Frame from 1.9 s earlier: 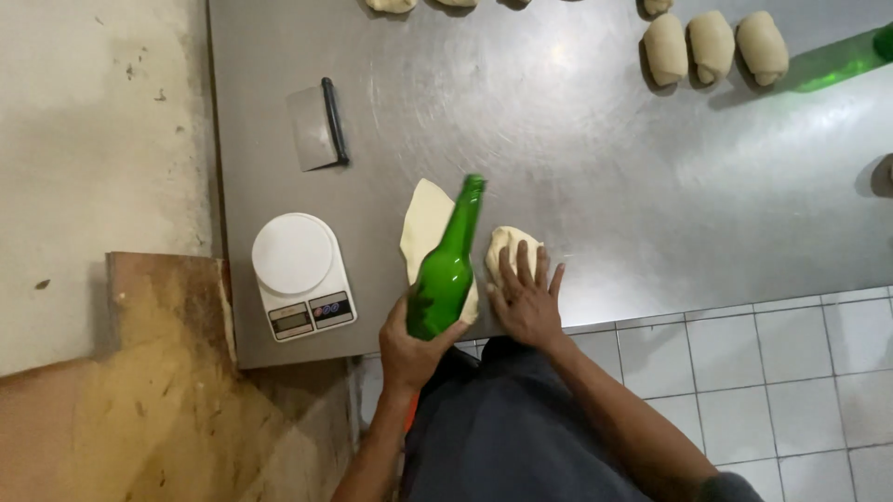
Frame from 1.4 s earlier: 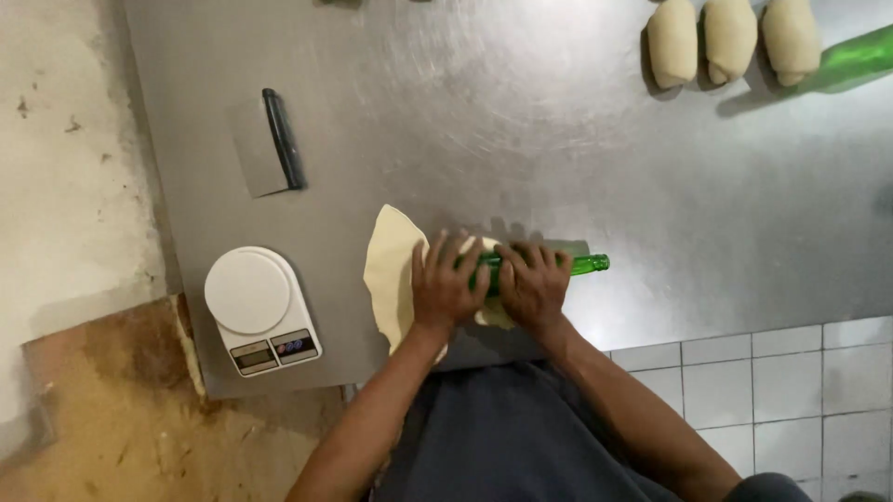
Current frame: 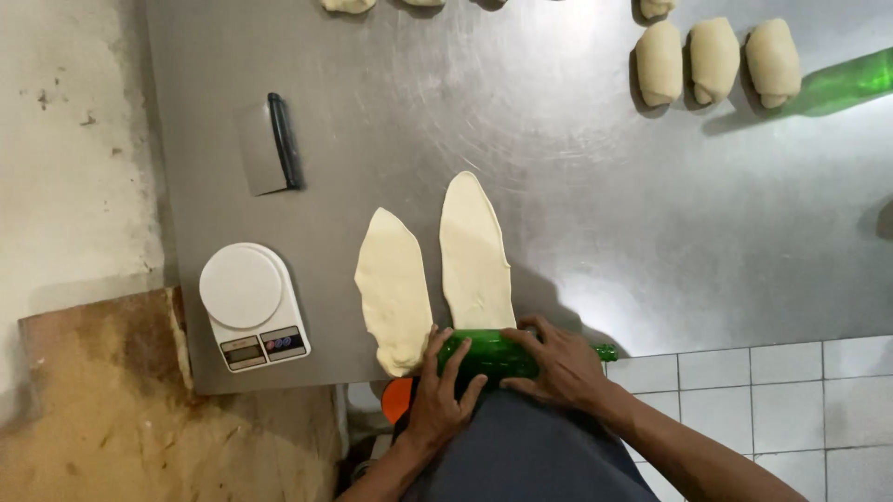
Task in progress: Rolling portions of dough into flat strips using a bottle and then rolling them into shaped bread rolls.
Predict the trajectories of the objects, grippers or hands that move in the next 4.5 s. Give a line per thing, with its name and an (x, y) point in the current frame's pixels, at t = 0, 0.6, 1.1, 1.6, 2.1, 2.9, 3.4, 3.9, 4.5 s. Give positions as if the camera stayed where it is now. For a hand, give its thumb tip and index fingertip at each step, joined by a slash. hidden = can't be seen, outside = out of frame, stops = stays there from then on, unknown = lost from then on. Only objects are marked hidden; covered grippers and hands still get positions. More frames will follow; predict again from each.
green glass bottle: (505, 354) (506, 127) (429, 246) (424, 324) (598, 299) (592, 164) (602, 278) (589, 259) (560, 149)
pale dough piece: outside outside outside (663, 254) (566, 286) (574, 231) (567, 233) (565, 235) (583, 241)
left hand: (484, 373)/(469, 336) (501, 168)/(471, 130) (454, 271)/(434, 258) (449, 359)/(431, 335) (575, 330)/(564, 278) (576, 179)/(555, 148) (590, 272)/(562, 237) (580, 290)/(578, 254) (591, 199)/(540, 179)
right hand: (505, 384)/(504, 328) (536, 15)/outside outside (699, 251)/(678, 215) (609, 304)/(626, 277) (587, 181)/(583, 158) (597, 288)/(593, 252) (594, 291)/(590, 240) outside

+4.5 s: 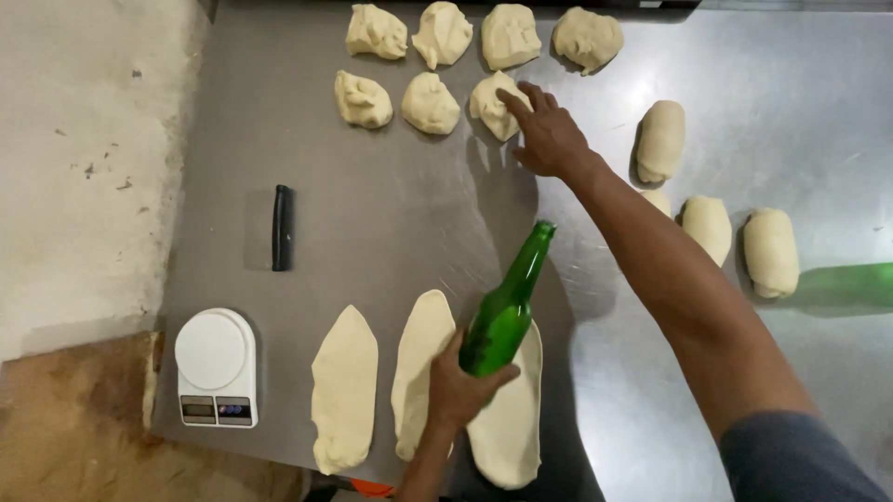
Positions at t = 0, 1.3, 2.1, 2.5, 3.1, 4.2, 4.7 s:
green glass bottle: (505, 311) (546, 481) (649, 376) (640, 320) outside (498, 244) (494, 256)
pale dough piece: (497, 105) (588, 417) (593, 413) (589, 396) (589, 409) (596, 419) (596, 419)
pale dough piece: (430, 103) (430, 103) (430, 103) (430, 103) hidden (423, 99) (533, 169)
left hand: (518, 374)/(484, 332) outside/(516, 488) (628, 370)/(609, 349) (620, 300)/(593, 292) outside (496, 288)/(473, 255) (504, 297)/(477, 261)
right hand: (516, 145)/(504, 91) (580, 498)/(606, 467) (650, 353)/(650, 345) (648, 306)/(644, 309) outside (404, 130)/(399, 86) (554, 174)/(518, 156)

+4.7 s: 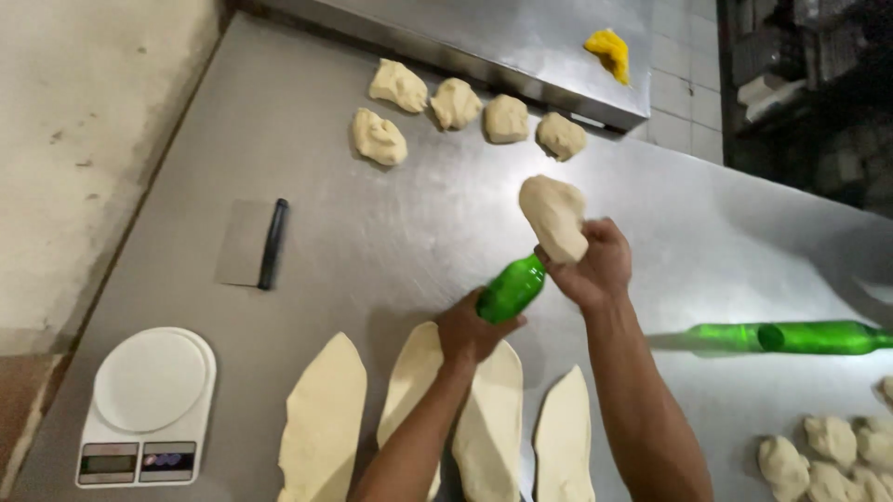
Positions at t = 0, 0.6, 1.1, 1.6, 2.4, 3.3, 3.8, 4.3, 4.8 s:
green glass bottle: (515, 286) (694, 445) outside (723, 439) outside (703, 373) (476, 249) (476, 257) (476, 257)
pale dough piece: (554, 218) outside (672, 478) (679, 465) (660, 472) (670, 466) (652, 459) (647, 439) (687, 431)
left hand: (526, 321)/(494, 291) (662, 472)/(619, 421) outside/(690, 479) (687, 448)/(680, 418) outside (649, 388)/(642, 339) (493, 270)/(437, 246) outside (671, 415)/(649, 387)
right hand: (591, 221)/(555, 204) outside (696, 496)/(691, 474) (690, 443)/(694, 425) outside (717, 379)/(730, 358) outside outside/(661, 494) (689, 418)/(680, 398)

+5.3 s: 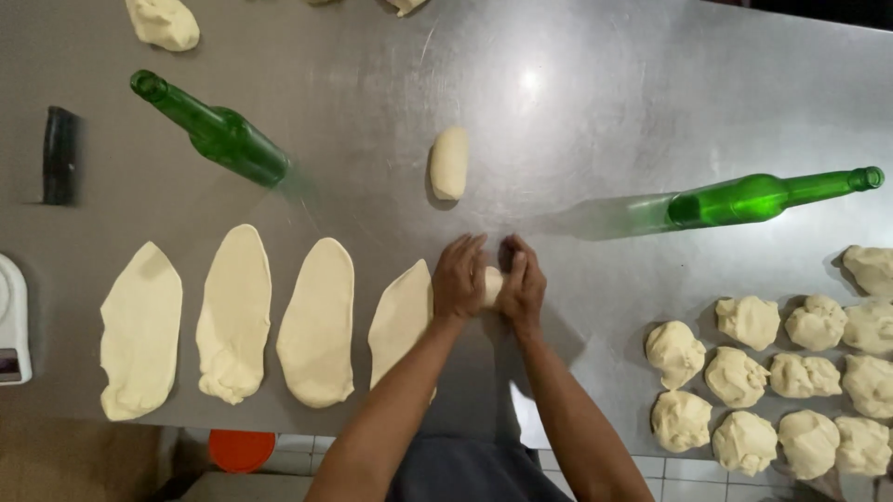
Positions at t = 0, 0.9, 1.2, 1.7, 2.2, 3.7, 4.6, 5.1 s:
pale dough piece: (400, 321) (400, 321) (401, 338) (406, 331) (403, 329) (414, 255) (466, 18) (451, 68)
pale dough piece: (491, 286) (512, 202) (509, 165) stops
left hand: (484, 258)/(482, 240) (385, 342)/(392, 334) (391, 398)/(383, 381) (381, 393)/(386, 367) (413, 381)/(391, 356) (399, 215)/(408, 210) (313, 367)/(309, 358) (307, 409)/(314, 362)
right hand: (522, 255)/(515, 238) (502, 192)/(513, 172) (504, 155)/(545, 128) (415, 394)/(413, 363) (415, 362)/(422, 346) (438, 209)/(426, 200) (441, 43)/(478, 10) (329, 374)/(317, 320)

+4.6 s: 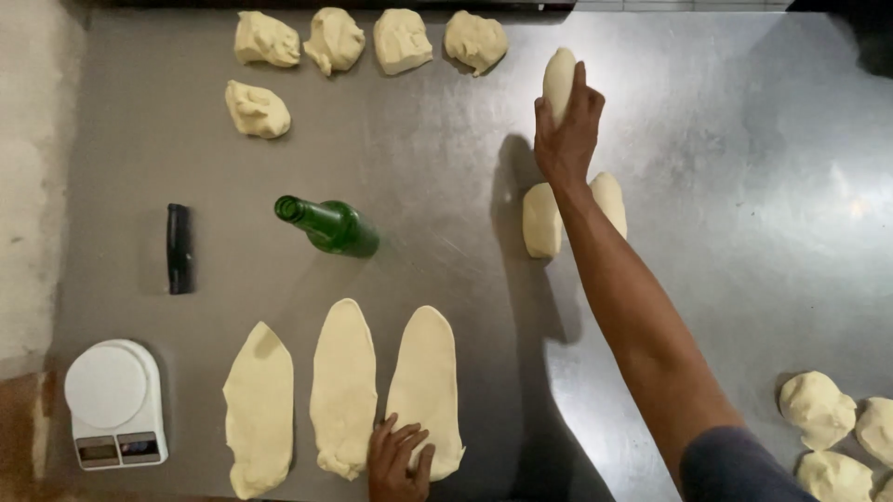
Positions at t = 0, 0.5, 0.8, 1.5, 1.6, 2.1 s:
pale dough piece: (424, 390) (432, 384) (434, 367) (440, 343) (433, 344) (447, 324)
pale dough piece: (558, 84) (540, 130) stops
left hand: (426, 444)/(421, 433) (428, 490)/(430, 441) (415, 446)/(417, 420) (417, 366)/(413, 335) (425, 388)/(419, 353) (409, 312)/(414, 297)
right hand: (534, 112)/(571, 74) (451, 457)/(435, 403) (437, 451)/(435, 428) (464, 366)/(464, 342) (450, 378)/(452, 353) (476, 299)/(466, 283)

